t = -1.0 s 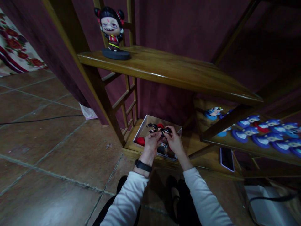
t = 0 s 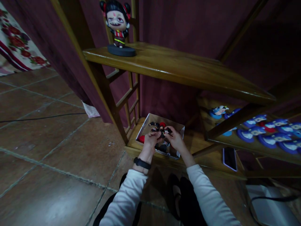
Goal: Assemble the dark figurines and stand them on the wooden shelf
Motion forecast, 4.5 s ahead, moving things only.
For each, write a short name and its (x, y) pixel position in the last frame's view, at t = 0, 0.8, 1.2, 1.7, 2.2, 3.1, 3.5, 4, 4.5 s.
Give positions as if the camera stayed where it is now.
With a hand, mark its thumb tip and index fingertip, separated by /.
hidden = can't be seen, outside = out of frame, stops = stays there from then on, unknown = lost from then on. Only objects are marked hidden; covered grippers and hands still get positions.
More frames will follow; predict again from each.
dark figurine with hair buns: (167, 131) (159, 129) (160, 131) (161, 131) (162, 132) (166, 133) (165, 133) (162, 131) (160, 130)

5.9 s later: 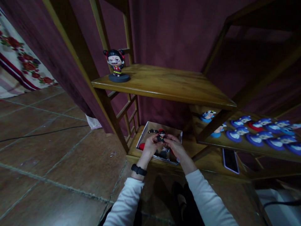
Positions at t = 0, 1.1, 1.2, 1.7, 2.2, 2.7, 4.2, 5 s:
dark figurine with hair buns: (161, 135) (163, 140) (164, 144) (169, 159) (168, 162) (172, 160) (168, 162) (168, 165)
round dark gray base: (160, 140) (163, 146) (165, 149) (169, 165) (167, 167) (168, 164) (167, 167) (173, 174)
left hand: (165, 143)/(163, 135) (169, 150)/(167, 144) (170, 152)/(167, 147) (175, 170)/(172, 162) (174, 171)/(170, 165) (168, 170)/(169, 160) (166, 169)/(168, 161) (175, 175)/(171, 166)
right hand: (164, 139)/(163, 136) (170, 146)/(167, 140) (171, 149)/(169, 143) (174, 163)/(172, 157) (172, 166)/(172, 160) (171, 169)/(171, 160) (171, 173)/(171, 163) (186, 186)/(182, 176)

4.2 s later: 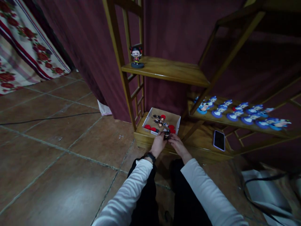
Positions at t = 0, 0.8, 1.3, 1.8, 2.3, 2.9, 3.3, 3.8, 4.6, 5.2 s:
dark figurine with hair buns: (167, 134) (166, 131) (171, 82) (197, 47) (196, 61) (195, 60) (196, 60) (196, 60) stops
round dark gray base: (166, 138) (169, 137) (174, 90) (197, 57) (195, 68) (194, 67) (196, 67) (194, 68) (193, 68) (192, 69)
left hand: (165, 140)/(167, 135) (171, 137)/(169, 133) (184, 95)/(178, 86) (210, 58)/(201, 57) (204, 71)/(198, 69) (204, 71)/(197, 68) (206, 71)/(199, 67) (203, 71)/(197, 69) (200, 72)/(195, 70) (199, 73)/(194, 70)
right hand: (169, 140)/(169, 135) (178, 146)/(176, 142) (182, 154)/(178, 151) (185, 162)/(179, 156) (186, 163)/(180, 159) stops

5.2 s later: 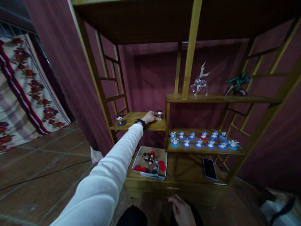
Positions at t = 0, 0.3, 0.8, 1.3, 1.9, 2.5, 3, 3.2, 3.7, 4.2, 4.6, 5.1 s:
dark figurine with hair buns: (150, 161) (150, 161) (150, 161) (150, 161) (150, 161) (148, 158) (158, 160) (158, 158) (159, 155) (157, 157) stops
round dark gray base: hidden hidden hidden (148, 170) (148, 170) (148, 170) (147, 164) (148, 165) (149, 161) (151, 159) stops
left hand: (162, 122)/(160, 119) (163, 122)/(161, 119) (163, 121)/(161, 119) (155, 116)/(153, 111) (137, 157)/(136, 157) (136, 155)/(135, 153) (148, 169)/(150, 167) (148, 169)/(150, 168) (151, 162)/(150, 161) (151, 158)/(150, 157) stops
right hand: (176, 206)/(168, 203) (176, 206)/(168, 204) (176, 206)/(167, 203) (176, 206)/(168, 203) (158, 169)/(155, 168) (149, 161)/(145, 160) (157, 158)/(158, 159) (156, 158)/(158, 157) (157, 156)/(159, 155) (155, 157)/(156, 155) stops

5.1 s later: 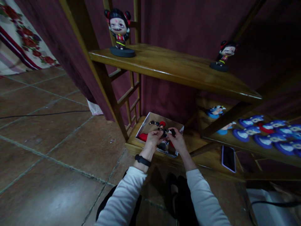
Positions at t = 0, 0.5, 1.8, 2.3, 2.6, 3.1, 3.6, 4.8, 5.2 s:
dark figurine with hair buns: (171, 132) (169, 133) (165, 131) (163, 130) (163, 131) (168, 135) (169, 136) (165, 132) (164, 131)

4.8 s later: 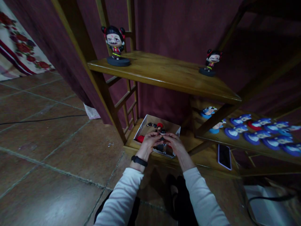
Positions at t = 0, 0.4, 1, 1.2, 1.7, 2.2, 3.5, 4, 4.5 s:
dark figurine with hair buns: (162, 133) (162, 132) (163, 131) (162, 131) (160, 132) (161, 134) (168, 137) (162, 135) (162, 134)
left hand: (163, 136)/(159, 135) (161, 135)/(158, 135) (161, 134)/(159, 133) (160, 134)/(159, 134) (159, 133)/(157, 133) (164, 138)/(163, 133) (162, 141)/(164, 133) (163, 142)/(162, 137) (165, 142)/(165, 137)

